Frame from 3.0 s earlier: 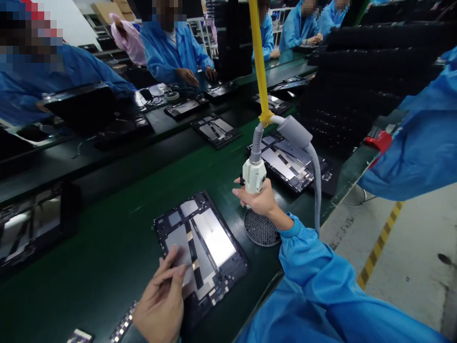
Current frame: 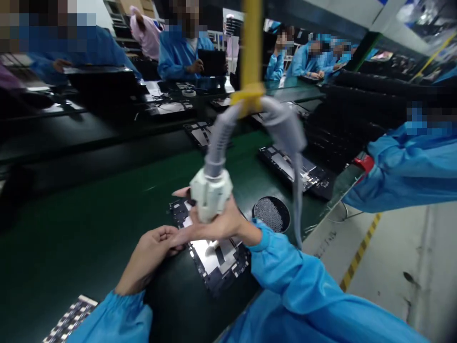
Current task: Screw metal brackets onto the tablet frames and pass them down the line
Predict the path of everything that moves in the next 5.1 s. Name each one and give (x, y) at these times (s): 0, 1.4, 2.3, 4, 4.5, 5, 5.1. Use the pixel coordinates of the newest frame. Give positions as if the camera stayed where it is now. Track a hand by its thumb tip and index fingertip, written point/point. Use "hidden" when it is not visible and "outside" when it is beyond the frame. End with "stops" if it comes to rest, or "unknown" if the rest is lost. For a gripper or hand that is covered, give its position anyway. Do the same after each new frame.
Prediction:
white electric screwdriver: (211, 194) (264, 165) (200, 189) (241, 196) (194, 215) (190, 224) (203, 221)
black tablet frame with silver panels: (213, 248) (222, 233) (218, 246) (160, 218) (61, 183) (50, 184) (50, 184)
black tablet frame with silver panels: (200, 134) (200, 134) (200, 134) (200, 134) (200, 134) (155, 148) (165, 158)
left hand: (188, 235)/(181, 239) (200, 239)/(200, 241) (200, 243)/(190, 243) (168, 251)/(171, 232) (103, 200)/(106, 181) (157, 162)/(156, 156) (164, 175)/(164, 166)
right hand: (173, 239)/(185, 216) (222, 187)/(226, 173) (152, 223)/(158, 207) (219, 221)/(216, 203) (187, 236)/(191, 229) (189, 232)/(175, 224) (197, 228)/(187, 212)

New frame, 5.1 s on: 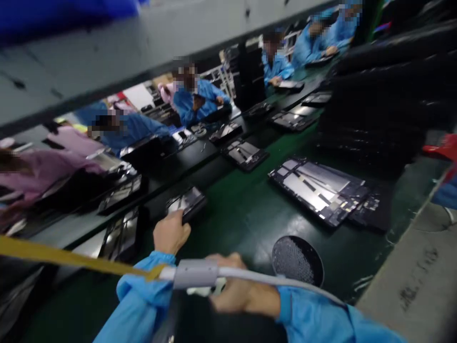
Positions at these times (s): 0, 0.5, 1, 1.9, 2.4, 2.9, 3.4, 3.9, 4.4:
white electric screwdriver: (213, 284) (261, 233) (245, 241) (296, 208) (282, 210) (276, 215) (250, 254) (184, 275) (187, 275)
black tablet frame with silver panels: (186, 204) (227, 297) (216, 317) (228, 291) (238, 293) (238, 302) (244, 295) (248, 308) (247, 312)
left hand: (182, 226)/(183, 215) outside outside (213, 307)/(211, 305) (242, 312)/(244, 313) (196, 338)/(194, 326) (211, 300)/(211, 304) (213, 295)/(208, 288) (210, 294)/(210, 288)
right hand: (206, 294)/(195, 276) (229, 249)/(236, 240) (224, 261)/(235, 269) (264, 226)/(270, 217) (258, 231)/(262, 221) (257, 236)/(259, 224) (211, 293)/(216, 265) (157, 325)/(167, 311) (164, 319)/(166, 300)

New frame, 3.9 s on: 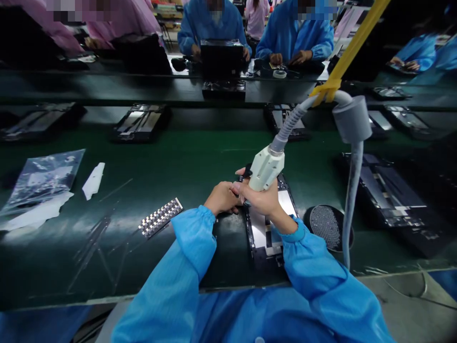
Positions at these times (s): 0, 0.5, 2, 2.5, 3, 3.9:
white electric screwdriver: (266, 169) (263, 171) (371, 181) (370, 182) (338, 164) (279, 163)
right hand: (231, 186)/(239, 183) (231, 187)/(235, 178) (335, 180)/(339, 178) (333, 181)/(335, 179) (290, 172)/(294, 163) (246, 171)/(251, 164)

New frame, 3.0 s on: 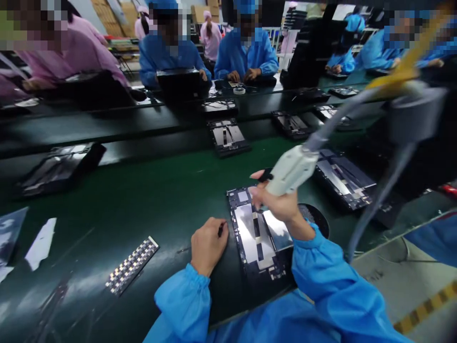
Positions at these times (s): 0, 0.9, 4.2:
white electric screwdriver: (291, 171) (245, 178) (235, 201)
black tablet frame with silver panels: (258, 232) (258, 232) (177, 168)
left hand: (224, 224)/(226, 224) (172, 226)/(171, 220) (178, 174)/(179, 166)
right hand: (254, 187)/(257, 177) (217, 193)/(221, 185) (223, 223)/(230, 211)

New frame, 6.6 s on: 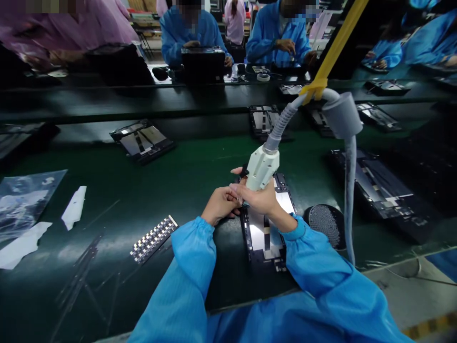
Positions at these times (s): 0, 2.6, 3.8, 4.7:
white electric screwdriver: (261, 168) (364, 179) (266, 168) (274, 174)
left hand: (243, 204)/(241, 199) (220, 242)/(216, 240) (213, 230)/(216, 224) (288, 272)/(292, 257)
right hand: (230, 185)/(234, 172) (329, 181)/(333, 174) (235, 183)/(238, 172) (241, 187)/(244, 176)

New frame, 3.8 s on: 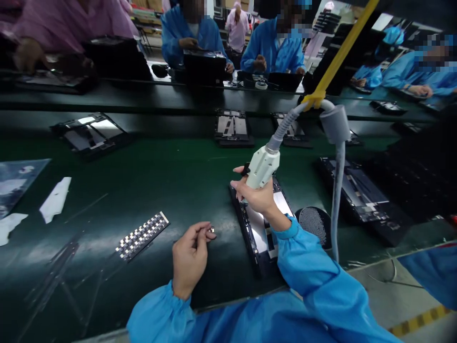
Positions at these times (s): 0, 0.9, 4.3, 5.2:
white electric screwdriver: (261, 169) (269, 174) (376, 190) (357, 193)
black tablet frame with silver panels: (233, 127) (233, 127) hidden (271, 214)
left hand: (206, 228)/(209, 223) (277, 270)/(282, 256) unknown
right hand: (232, 181)/(235, 171) (237, 185)/(240, 175) (336, 187)/(339, 186) (322, 192)/(328, 184)

